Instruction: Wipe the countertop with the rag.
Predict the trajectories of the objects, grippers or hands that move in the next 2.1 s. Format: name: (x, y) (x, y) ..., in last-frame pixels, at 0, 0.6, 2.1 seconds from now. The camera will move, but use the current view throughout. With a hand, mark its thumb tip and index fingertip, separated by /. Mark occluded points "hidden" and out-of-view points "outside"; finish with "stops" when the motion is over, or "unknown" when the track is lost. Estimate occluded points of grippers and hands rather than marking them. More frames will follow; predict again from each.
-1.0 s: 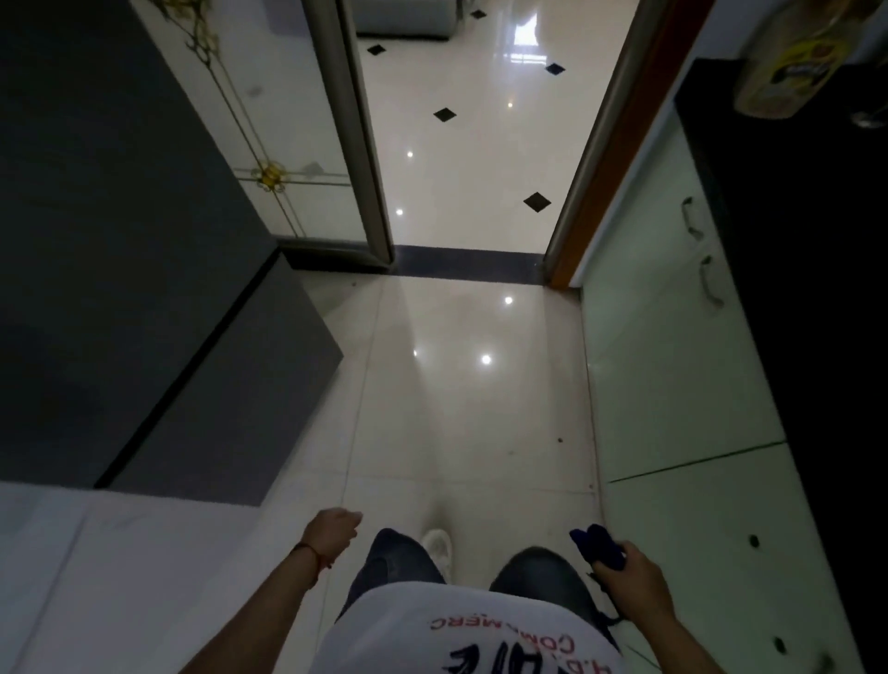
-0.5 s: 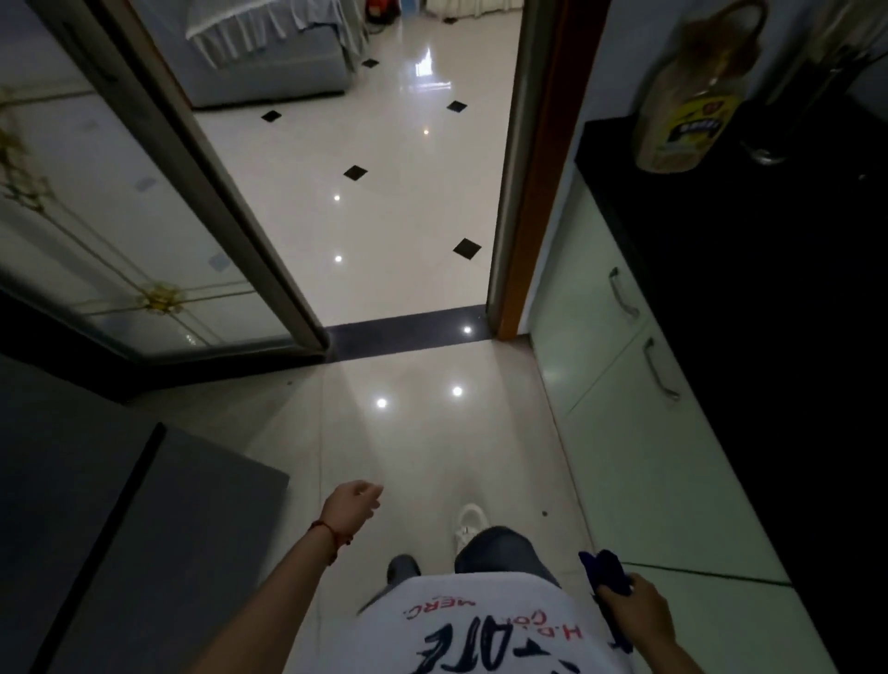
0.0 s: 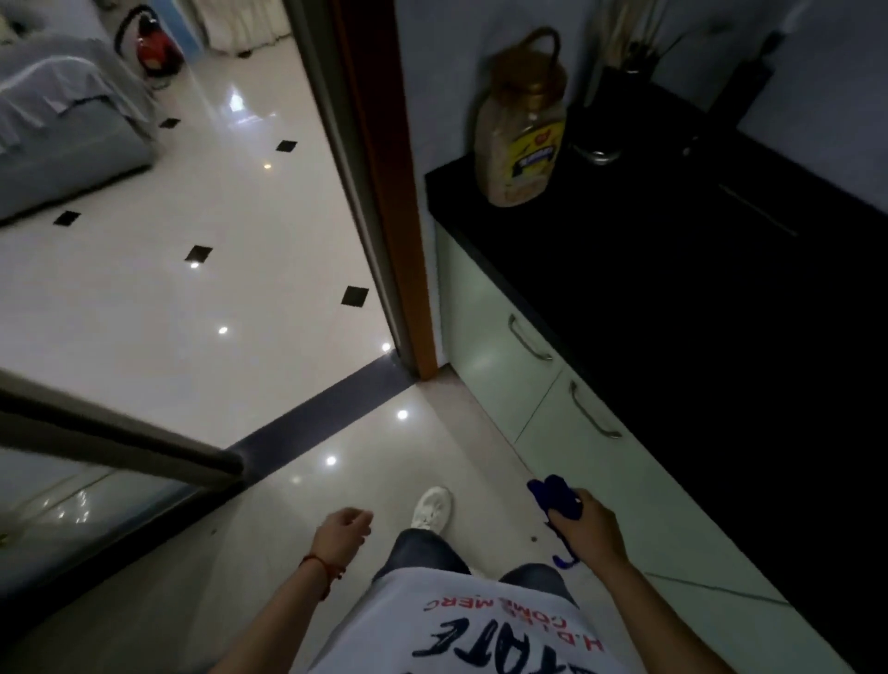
blue rag: (555, 497) (654, 501) (844, 253)
left hand: (369, 515)/(371, 520) (564, 356)/(559, 352) (685, 310)/(668, 303)
right hand: (547, 508)/(556, 504) (637, 505)/(661, 496) (836, 266)/(870, 249)

